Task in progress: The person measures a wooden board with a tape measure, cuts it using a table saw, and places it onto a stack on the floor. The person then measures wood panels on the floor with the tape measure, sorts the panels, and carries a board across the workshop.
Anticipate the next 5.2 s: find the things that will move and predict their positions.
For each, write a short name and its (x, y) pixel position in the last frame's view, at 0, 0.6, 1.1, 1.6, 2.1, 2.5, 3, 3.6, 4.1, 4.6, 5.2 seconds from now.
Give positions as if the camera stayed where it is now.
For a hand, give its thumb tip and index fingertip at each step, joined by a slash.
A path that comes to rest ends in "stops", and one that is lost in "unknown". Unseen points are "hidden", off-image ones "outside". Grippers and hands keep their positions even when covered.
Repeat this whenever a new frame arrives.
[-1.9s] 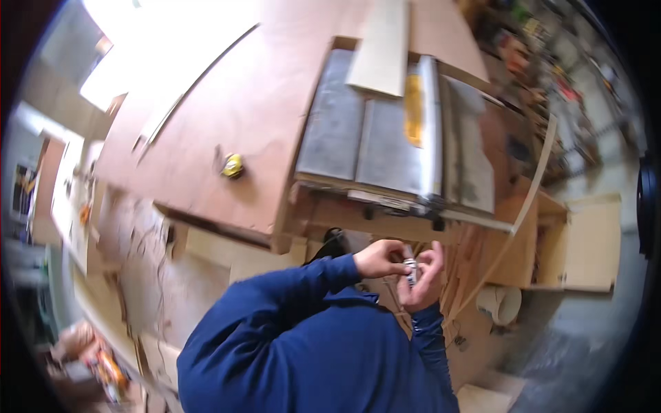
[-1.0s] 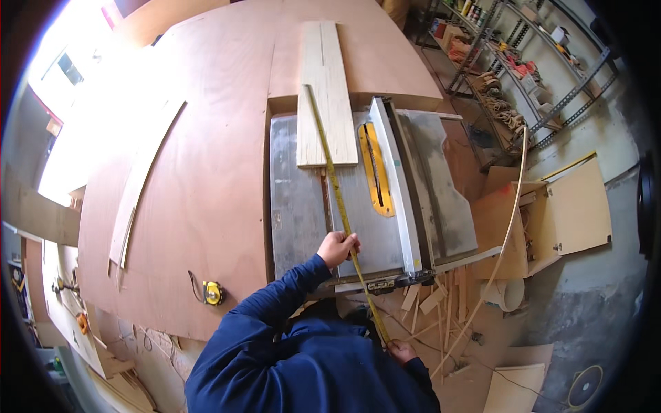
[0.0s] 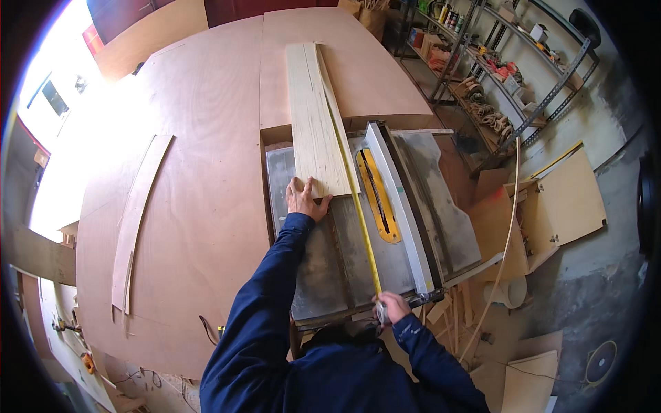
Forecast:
silver tape measure: (380, 311) (365, 292) (360, 297) (362, 303) (363, 303) (363, 302) (364, 302) (364, 302) (361, 300) hidden hidden
right hand: (382, 295)/(374, 301) (365, 275)/(359, 282) (360, 277)/(359, 288) (361, 286)/(364, 295) (363, 286)/(363, 294) (363, 286)/(363, 292) (364, 286)/(361, 292) (365, 285)/(363, 294) (362, 284)/(360, 289) (367, 284)/(363, 292) (370, 282)/(365, 290)

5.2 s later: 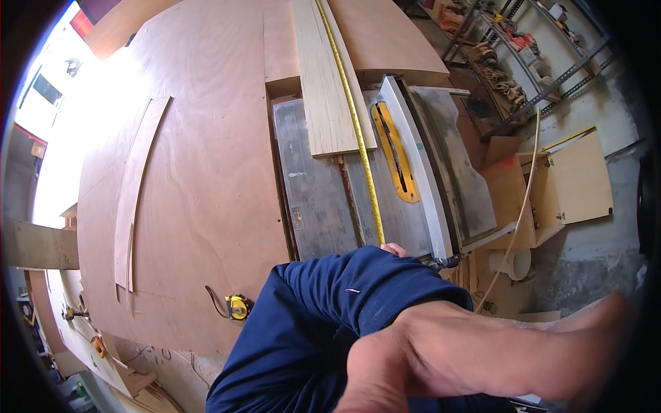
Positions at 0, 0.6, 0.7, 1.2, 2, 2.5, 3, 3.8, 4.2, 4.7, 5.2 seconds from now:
silver tape measure: hidden hidden hidden hidden (383, 262) (399, 268) (418, 312) (435, 304) (427, 304) (392, 279) (360, 246)
long pale wooden board: (329, 71) (329, 71) (329, 71) (329, 71) (326, 67) (330, 67) (328, 68) (351, 173) (359, 186) (368, 201) (354, 197)
left hand: (279, 379)/outside (293, 381)/outside (302, 387)/outside (338, 251)/(555, 245) (351, 137)/(321, 118) (372, 136)/(321, 112) (367, 137)/(316, 116) (388, 292)/(336, 271) (365, 284)/(345, 272) (405, 274)/(398, 266) (374, 253)/(366, 237)
right hand: (384, 244)/(379, 252) (384, 245)/(379, 254) (384, 245)/(379, 254) (388, 245)/(381, 251) (386, 244)/(380, 248) (405, 252)/(395, 253) (416, 301)/(412, 299) (432, 296)/(429, 290) (421, 311)/(423, 295) (416, 295)/(413, 282) (439, 254)/(433, 256)

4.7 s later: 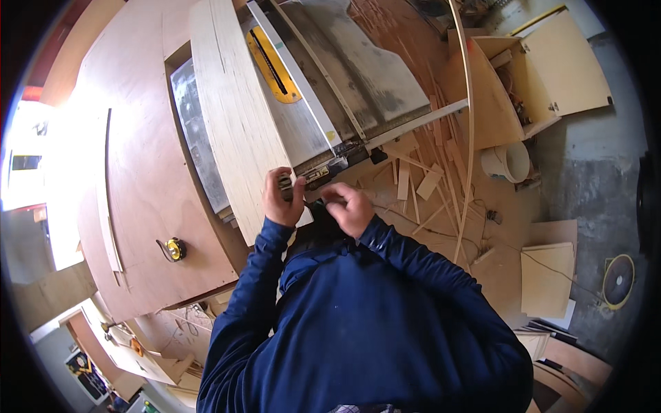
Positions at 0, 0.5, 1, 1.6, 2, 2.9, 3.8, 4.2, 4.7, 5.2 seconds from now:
silver tape measure: (285, 187) (250, 161) (235, 146) (219, 144) (215, 152) (273, 136) (240, 154) (241, 152) (249, 118) (271, 122)
long pale wooden board: (238, 116) (239, 118) (218, 100) (206, 99) (207, 92) (211, 99) stops
metal table saw rip fence: (297, 74) (297, 74) (301, 72) (295, 69) (295, 69) (295, 69) (295, 69) (303, 67) (310, 61) (316, 53)
thin wooden stick: (409, 160) (409, 160) (409, 160) (404, 158) (423, 172) hidden hidden hidden hidden hidden
left hand: (300, 178)/(288, 171) (271, 164)/(253, 151) (255, 150)/(237, 139) (234, 139)/(215, 134) (229, 144)/(208, 142) (277, 140)/(265, 132) (250, 145)/(240, 144) (249, 146)/(237, 145) (253, 114)/(254, 113) (291, 127)/(275, 113)
right hand: (330, 202)/(326, 189) (377, 155)/(375, 160) (391, 158)/(384, 156) (410, 150)/(408, 150) (411, 186)/(420, 181) (441, 144)/(435, 143) (419, 124)/(409, 120) (414, 151)/(409, 148) (395, 161)/(392, 159) (362, 198)/(360, 198)

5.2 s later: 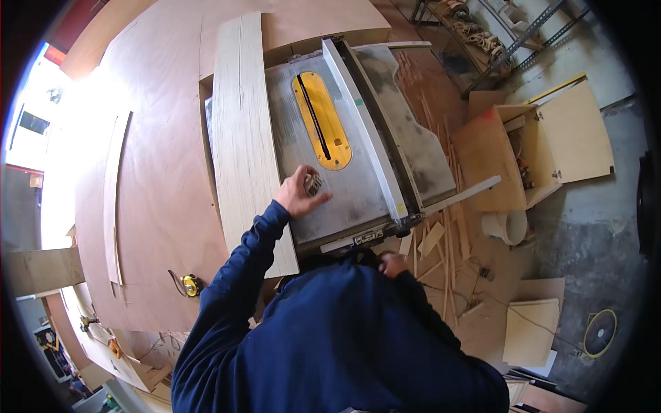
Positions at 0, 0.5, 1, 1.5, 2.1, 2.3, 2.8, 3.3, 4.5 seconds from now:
silver tape measure: (312, 184) (308, 200) (224, 186) (236, 159) stops
left hand: (333, 195)/(316, 174) (320, 212)/(306, 181) (240, 180)/(237, 185) (250, 155)/(247, 158) (251, 159)/(250, 160) stops
right hand: (379, 260)/(376, 259) (325, 196)/(326, 194) (343, 190)/(338, 188) (398, 245)/(396, 250) (399, 236)/(407, 223) (399, 237)/(408, 225) stops

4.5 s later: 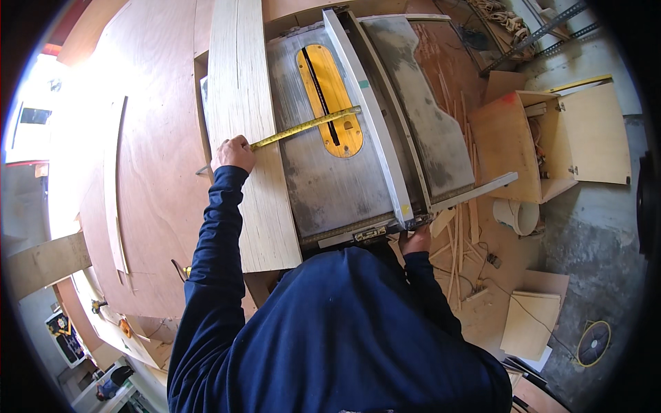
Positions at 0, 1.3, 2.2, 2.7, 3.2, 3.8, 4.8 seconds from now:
silver tape measure: (234, 152) (233, 161) (147, 259) (156, 264) stops
long pale wooden board: (243, 121) (243, 121) (245, 143) (252, 156) (238, 153) (279, 181) (380, 340)
metal table saw rip fence: (372, 110) (376, 128) stops
left hand: (244, 146)/(245, 146) (245, 150)/(241, 150) (154, 228)/(144, 235) (260, 249)/(226, 232) (254, 256)/(240, 232) (320, 298)/(300, 276) (305, 288)/(334, 260)
right hand: (408, 229)/(418, 217) (431, 216)/(431, 210) (303, 245)/(299, 246) (328, 256)/(324, 244) (285, 241)/(284, 228) (326, 283)/(319, 278) (453, 406)/(460, 389)

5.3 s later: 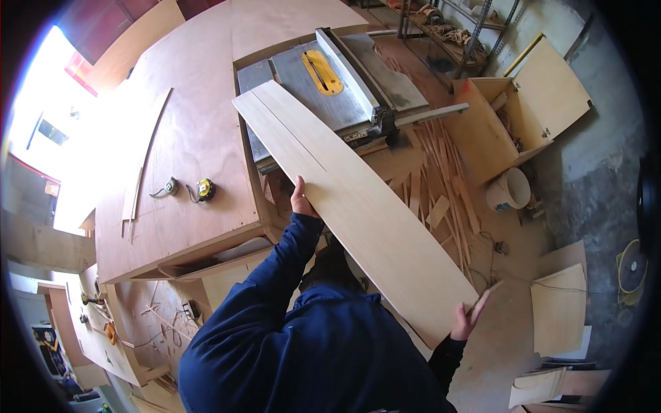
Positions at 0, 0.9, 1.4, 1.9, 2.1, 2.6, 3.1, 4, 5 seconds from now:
long pale wooden board: (362, 204) (386, 215) (384, 211) (382, 206) (379, 202) (378, 198) (379, 203) (377, 195) (377, 189)
left hand: (297, 176)/(322, 174) (346, 200)/(329, 160) (340, 194)/(325, 151) (338, 189)/(326, 151) (335, 184)/(325, 148) (334, 182)/(322, 146) (334, 185)/(324, 151) (333, 178)/(322, 147) unknown
right hand: (469, 303)/(487, 290) (448, 348)/(452, 338) (442, 342)/(447, 333) (441, 338)/(444, 330) (441, 333)/(442, 325) (440, 333)/(444, 324) (442, 337)/(446, 328) (442, 333)/(446, 325) (441, 331)/(443, 322)

